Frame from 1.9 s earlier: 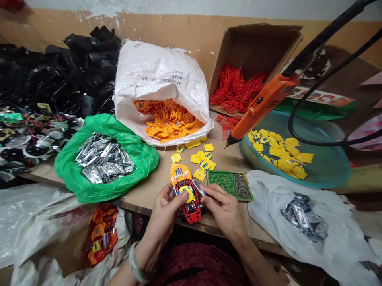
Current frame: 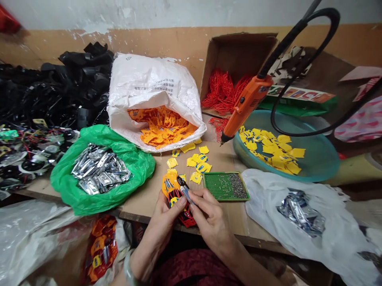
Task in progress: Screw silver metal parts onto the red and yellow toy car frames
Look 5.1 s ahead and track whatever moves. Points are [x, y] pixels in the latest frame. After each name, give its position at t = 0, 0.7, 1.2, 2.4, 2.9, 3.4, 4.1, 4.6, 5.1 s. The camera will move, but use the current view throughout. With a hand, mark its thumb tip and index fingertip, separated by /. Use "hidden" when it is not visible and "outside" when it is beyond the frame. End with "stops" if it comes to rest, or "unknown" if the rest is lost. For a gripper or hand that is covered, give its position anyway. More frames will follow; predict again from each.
left hand: [185, 196]/[180, 183] [187, 195]/[181, 187] [188, 196]/[180, 187] [185, 198]/[179, 190] [187, 197]/[179, 190] [187, 198]/[179, 191] [187, 201]/[178, 188] [187, 197]/[179, 191] [183, 196]/[177, 191]
right hand: [193, 203]/[181, 193] [195, 202]/[184, 189] [196, 204]/[185, 191] [198, 205]/[188, 195] [198, 206]/[189, 195] [196, 206]/[186, 194] [195, 206]/[185, 196] [188, 204]/[185, 205] [189, 214]/[187, 202]

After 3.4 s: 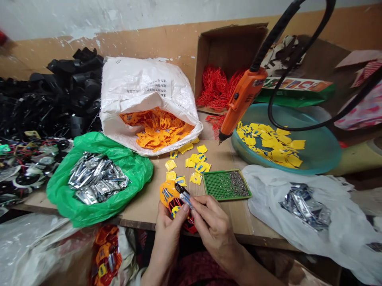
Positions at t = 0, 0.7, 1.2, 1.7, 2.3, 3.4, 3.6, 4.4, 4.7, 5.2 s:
left hand: [187, 202]/[178, 194] [186, 205]/[177, 191] [187, 201]/[178, 194] [183, 199]/[177, 194] [188, 199]/[178, 191] [191, 198]/[179, 192] [193, 199]/[180, 191] [188, 198]/[184, 191] [186, 197]/[182, 187] [185, 197]/[183, 188]
right hand: [196, 209]/[185, 198] [195, 209]/[184, 199] [188, 208]/[184, 209] [189, 218]/[187, 205] [189, 213]/[188, 202] [189, 212]/[184, 207] [186, 210]/[184, 206] [186, 202]/[190, 196] [180, 207]/[187, 194] [182, 204]/[188, 193]

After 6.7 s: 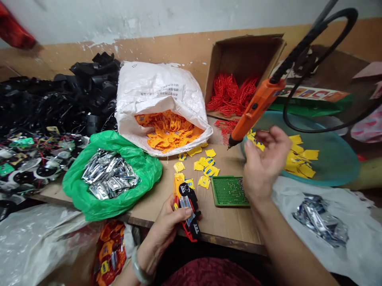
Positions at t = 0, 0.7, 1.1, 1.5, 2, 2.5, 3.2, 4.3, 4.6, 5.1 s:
red and yellow toy car frame: [187, 208] [186, 203] [186, 206] [185, 204] [187, 203] [192, 203] [195, 203] [189, 215] [189, 216] [193, 215]
orange electric screwdriver: [257, 110] [257, 110] [257, 110] [257, 110] [257, 110] [269, 121] [256, 146] [280, 94] stops
silver metal part: [186, 207] [193, 205] [191, 206] [194, 205] [195, 201] [191, 201] [194, 201] [187, 215] [189, 218] [192, 216]
left hand: [193, 208]/[189, 201] [203, 213]/[191, 189] [195, 212]/[191, 190] [200, 212]/[190, 192] [202, 208]/[192, 191] [193, 201]/[195, 193] [195, 202]/[196, 194] [189, 217]/[192, 197] [189, 215]/[193, 200] [194, 213]/[196, 200]
right hand: [247, 141]/[265, 129] [190, 206]/[201, 198] [187, 205]/[199, 198] [188, 207]/[196, 200] [191, 201]/[198, 198] [244, 134]/[262, 122] [215, 158]/[214, 152] [197, 207]/[191, 206] [192, 207]/[196, 212] [193, 206]/[203, 212]

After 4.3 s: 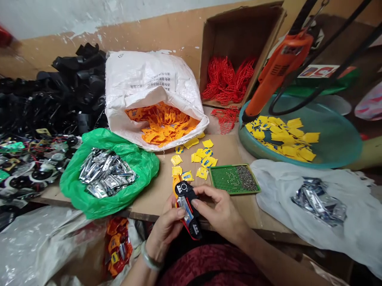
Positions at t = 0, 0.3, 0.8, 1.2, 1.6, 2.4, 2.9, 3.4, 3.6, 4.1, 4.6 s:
red and yellow toy car frame: [187, 207] [187, 209] [191, 207] [195, 201] [192, 196] [192, 196] [191, 196] [192, 197] stops
orange electric screwdriver: [278, 73] [278, 73] [278, 73] [250, 102] [253, 112] [237, 140] [237, 141] [239, 151] [246, 140] [269, 154] [264, 156]
silver metal part: [185, 208] [187, 210] [189, 209] [195, 201] [193, 195] [195, 195] stops
left hand: [187, 210]/[190, 190] [187, 208]/[191, 192] [191, 206]/[194, 193] [196, 198]/[199, 189] [193, 193]/[195, 190] [195, 191]/[195, 185] [195, 191]/[195, 185] [197, 189]/[197, 185] stops
right hand: [194, 200]/[188, 198] [190, 200]/[194, 204] [190, 199]/[201, 204] [235, 129]/[262, 110] [222, 128]/[232, 118] [198, 158]/[198, 153] [193, 163]/[197, 155] [194, 173]/[199, 165] [205, 161]/[206, 152] [216, 178]/[216, 166] [212, 181]/[214, 170]

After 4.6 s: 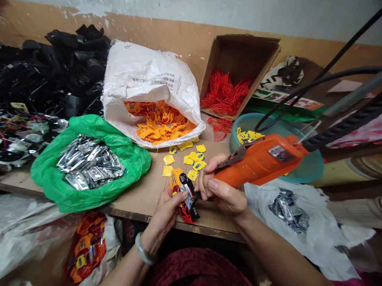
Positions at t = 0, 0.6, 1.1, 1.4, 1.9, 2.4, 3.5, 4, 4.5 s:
red and yellow toy car frame: [184, 195] [185, 194] [176, 192] [175, 191] [178, 184] [179, 182] [170, 187] stops
orange electric screwdriver: [255, 163] [252, 176] [253, 140] [258, 123] stops
silver metal part: [187, 195] [188, 194] [179, 190] [183, 189] [188, 182] hidden [182, 182] stops
left hand: [189, 190]/[189, 187] [194, 188]/[190, 183] [183, 185]/[179, 182] [183, 182]/[178, 177] [181, 180]/[174, 171] [176, 180]/[171, 172] [163, 181]/[167, 174] [176, 185]/[173, 178] [175, 185]/[175, 178]
right hand: [209, 180]/[211, 171] [203, 194]/[204, 185] [222, 175]/[238, 164] [187, 202]/[187, 195] [189, 190]/[189, 182] [192, 185]/[190, 179] [185, 187]/[180, 182] stops

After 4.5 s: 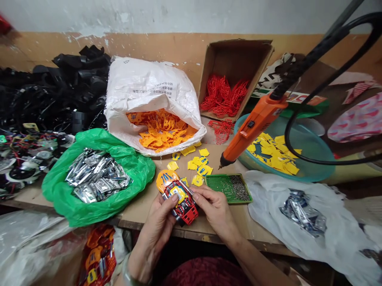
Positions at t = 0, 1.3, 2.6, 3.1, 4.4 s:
red and yellow toy car frame: [177, 197] [181, 197] [182, 197] [183, 198] [187, 195]
orange electric screwdriver: [254, 127] [254, 127] [254, 127] [254, 127] [242, 131]
left hand: [180, 193]/[180, 186] [183, 197]/[184, 189] [187, 191]/[182, 184] [189, 190]/[185, 186] [190, 185]/[189, 184]
right hand: [193, 193]/[185, 191] [193, 199]/[185, 197] [187, 202]/[192, 193] [186, 204]/[189, 198] [217, 147]/[220, 133]

